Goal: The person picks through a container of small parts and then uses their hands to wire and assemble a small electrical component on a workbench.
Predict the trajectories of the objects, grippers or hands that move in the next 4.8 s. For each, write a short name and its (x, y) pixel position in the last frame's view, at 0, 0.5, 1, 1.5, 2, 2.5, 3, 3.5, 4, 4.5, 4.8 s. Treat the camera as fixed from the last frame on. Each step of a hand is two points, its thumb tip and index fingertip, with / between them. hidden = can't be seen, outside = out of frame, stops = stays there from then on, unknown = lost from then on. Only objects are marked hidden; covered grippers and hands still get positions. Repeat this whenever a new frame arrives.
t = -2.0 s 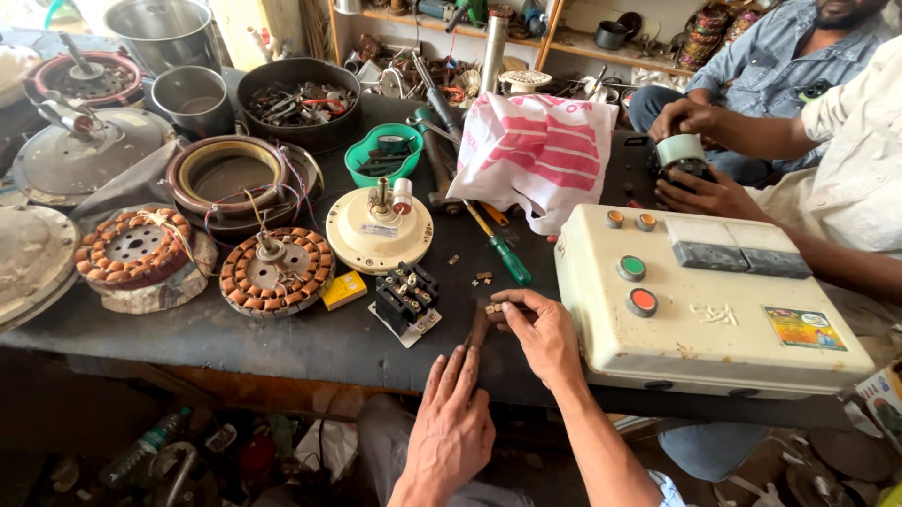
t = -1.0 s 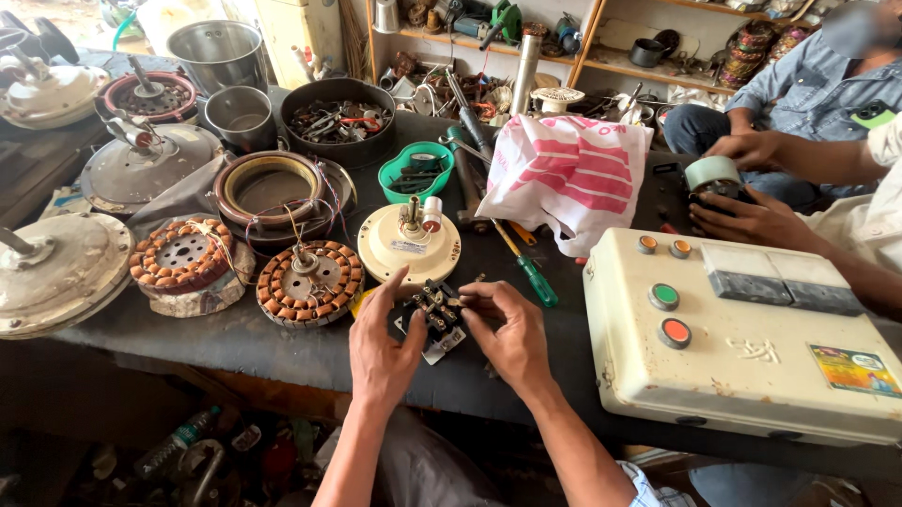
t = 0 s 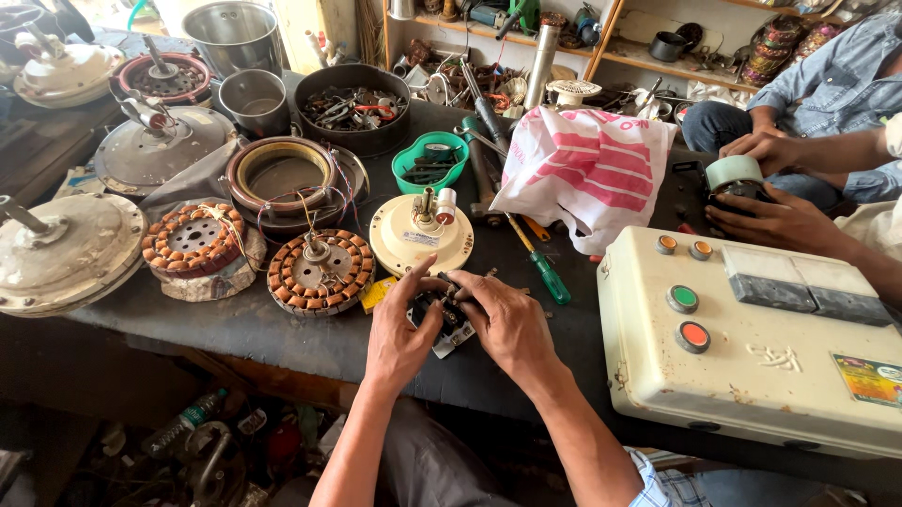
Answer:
left hand: (438, 307)/(431, 253) (439, 314)/(430, 261) (440, 315)/(430, 260) (446, 319)/(439, 265) (446, 323)/(436, 259) (448, 323)/(432, 256) (451, 325)/(433, 251) (455, 333)/(431, 257) stops
right hand: (465, 304)/(454, 269) (461, 306)/(454, 267) (457, 302)/(452, 265) (468, 294)/(461, 269) (477, 307)/(463, 295) (474, 322)/(459, 292) (469, 345)/(467, 292) (542, 313)/(537, 277) (521, 297)/(517, 284) (514, 286)/(521, 281) (488, 291)/(488, 281)

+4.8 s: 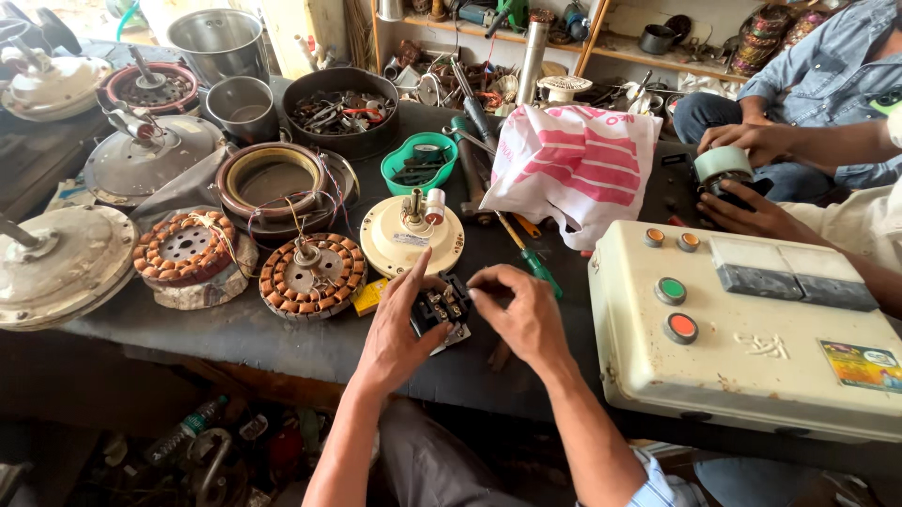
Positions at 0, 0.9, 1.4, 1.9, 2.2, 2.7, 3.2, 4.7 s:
black contactor block: (440, 310) (435, 315) (429, 315) stops
small brass contact strip: (471, 292) (446, 304) (442, 299) (435, 298) stops
right hand: (475, 292)/(474, 282) (457, 306)/(454, 295) (453, 305)/(454, 295) (449, 303)/(449, 293) (447, 302)/(448, 294) (444, 304)/(444, 296) (446, 301)/(449, 295) (447, 300)/(452, 293)

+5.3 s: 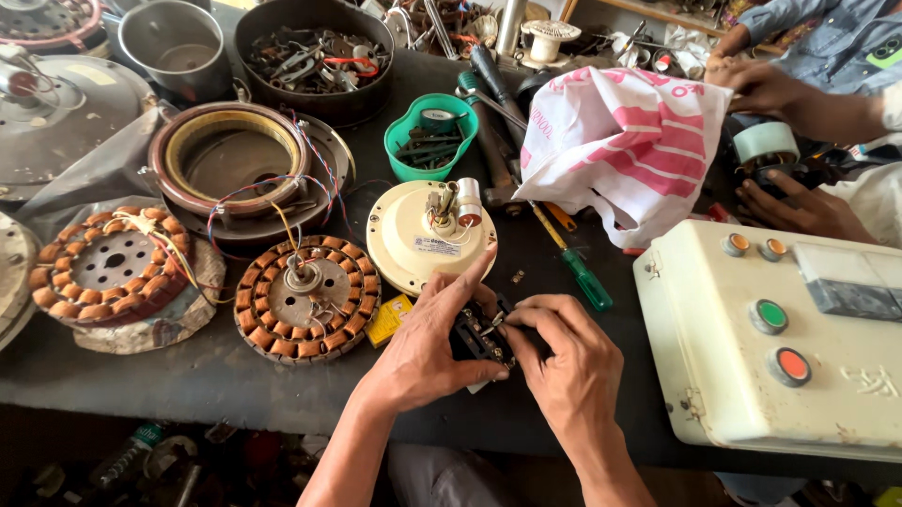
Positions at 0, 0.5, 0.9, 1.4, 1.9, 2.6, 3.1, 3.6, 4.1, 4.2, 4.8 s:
left hand: (499, 381)/(488, 244) (501, 381)/(488, 241) (501, 379)/(489, 239) (502, 381)/(489, 241) (503, 381)/(490, 242) (501, 381)/(490, 244) (504, 380)/(491, 245) (505, 380)/(490, 247) (508, 379)/(484, 248) (508, 379)/(483, 248) (517, 378)/(467, 263)
right hand: (507, 329)/(515, 318) (508, 326)/(514, 311) (510, 327)/(516, 314) (508, 329)/(518, 317) (510, 328)/(514, 316) (512, 342)/(513, 324) (512, 341)/(512, 323) (509, 341)/(509, 320) (511, 340)/(510, 318) (512, 340)/(511, 318) (627, 397)/(623, 360)

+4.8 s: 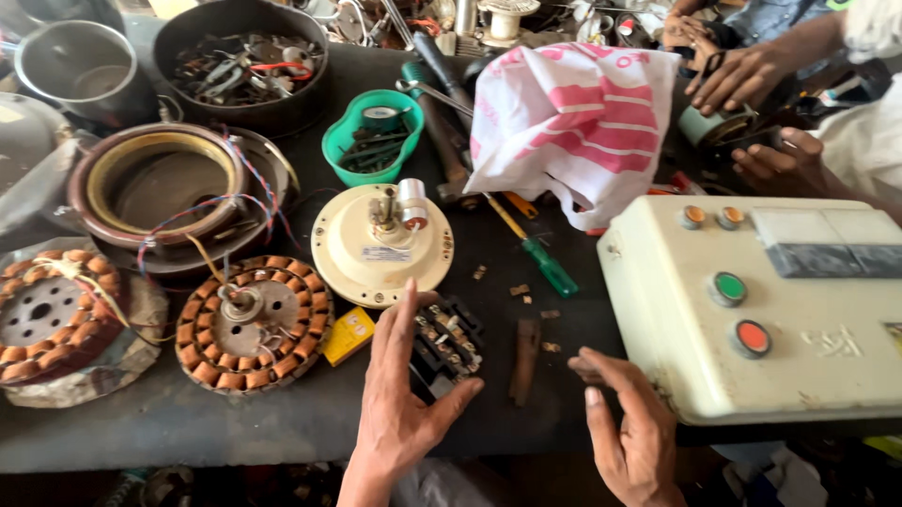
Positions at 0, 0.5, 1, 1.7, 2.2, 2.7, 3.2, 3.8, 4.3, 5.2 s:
tiny metal spring: hidden hidden hidden hidden (540, 223) hidden hidden (504, 348) (475, 365) (466, 368)
left hand: (476, 386)/(406, 276) (462, 390)/(399, 268) (465, 403)/(405, 277) (452, 410)/(397, 283) outside outside outside (442, 393)/(420, 311) (451, 368)/(443, 293) (449, 367)/(443, 291)
right hand: (595, 387)/(588, 351) (527, 410)/(536, 343) (544, 380)/(540, 338) (543, 250)/(540, 240) (544, 227)/(544, 214) (622, 96)/(617, 93) (662, 160)/(638, 160) (512, 355)/(507, 338) (486, 371)/(484, 356) (480, 381)/(481, 365)

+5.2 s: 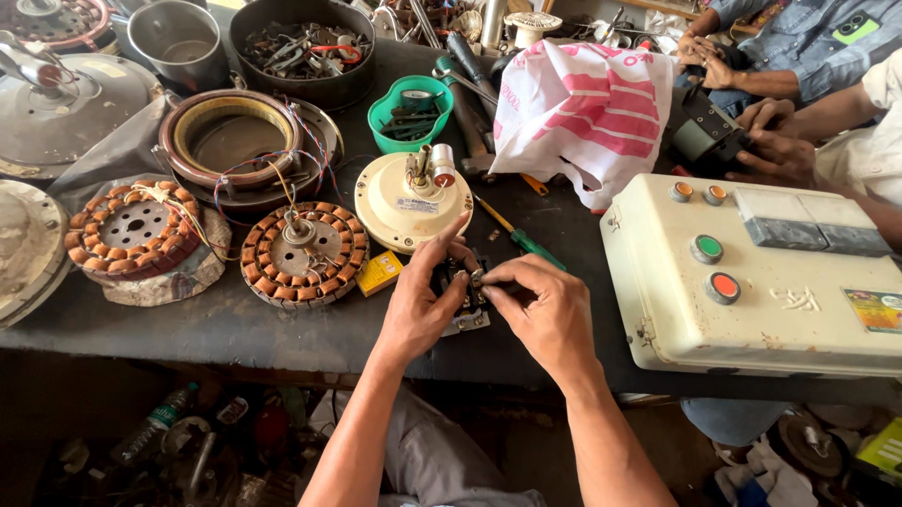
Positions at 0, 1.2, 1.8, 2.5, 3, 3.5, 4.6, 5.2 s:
left hand: (463, 281)/(465, 213) (461, 282)/(456, 211) (463, 280)/(456, 212) (460, 279)/(451, 208) (461, 281)/(448, 208) (463, 281)/(436, 203) (467, 280)/(441, 207) (467, 276)/(446, 210)
right hand: (488, 290)/(490, 275) (481, 286)/(479, 273) (484, 297)/(475, 274) (485, 314)/(475, 277) (485, 327)/(485, 273) (479, 280)/(474, 255) (477, 271)/(464, 243) (475, 275)/(459, 240)

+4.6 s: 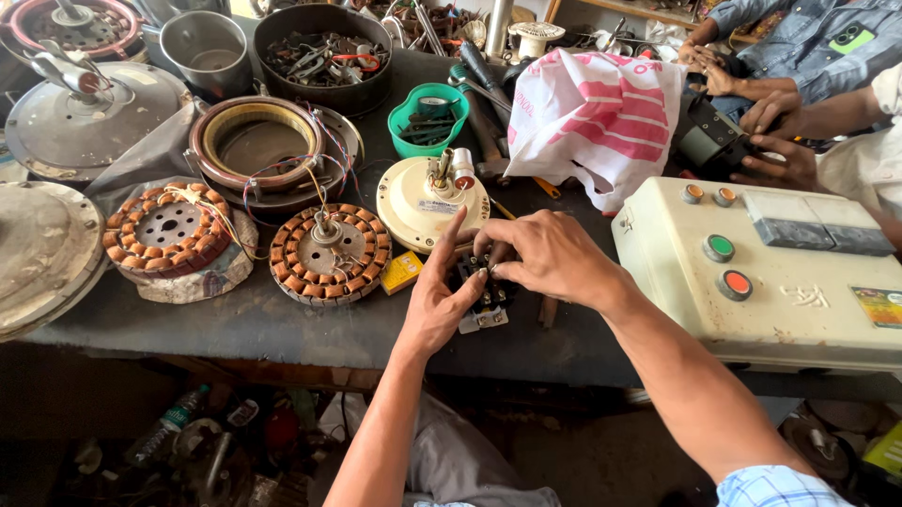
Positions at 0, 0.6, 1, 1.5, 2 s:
right hand: (496, 270)/(485, 243) (495, 274)/(480, 240) (497, 263)/(487, 237) (504, 262)/(492, 230) (582, 298)/(583, 268)

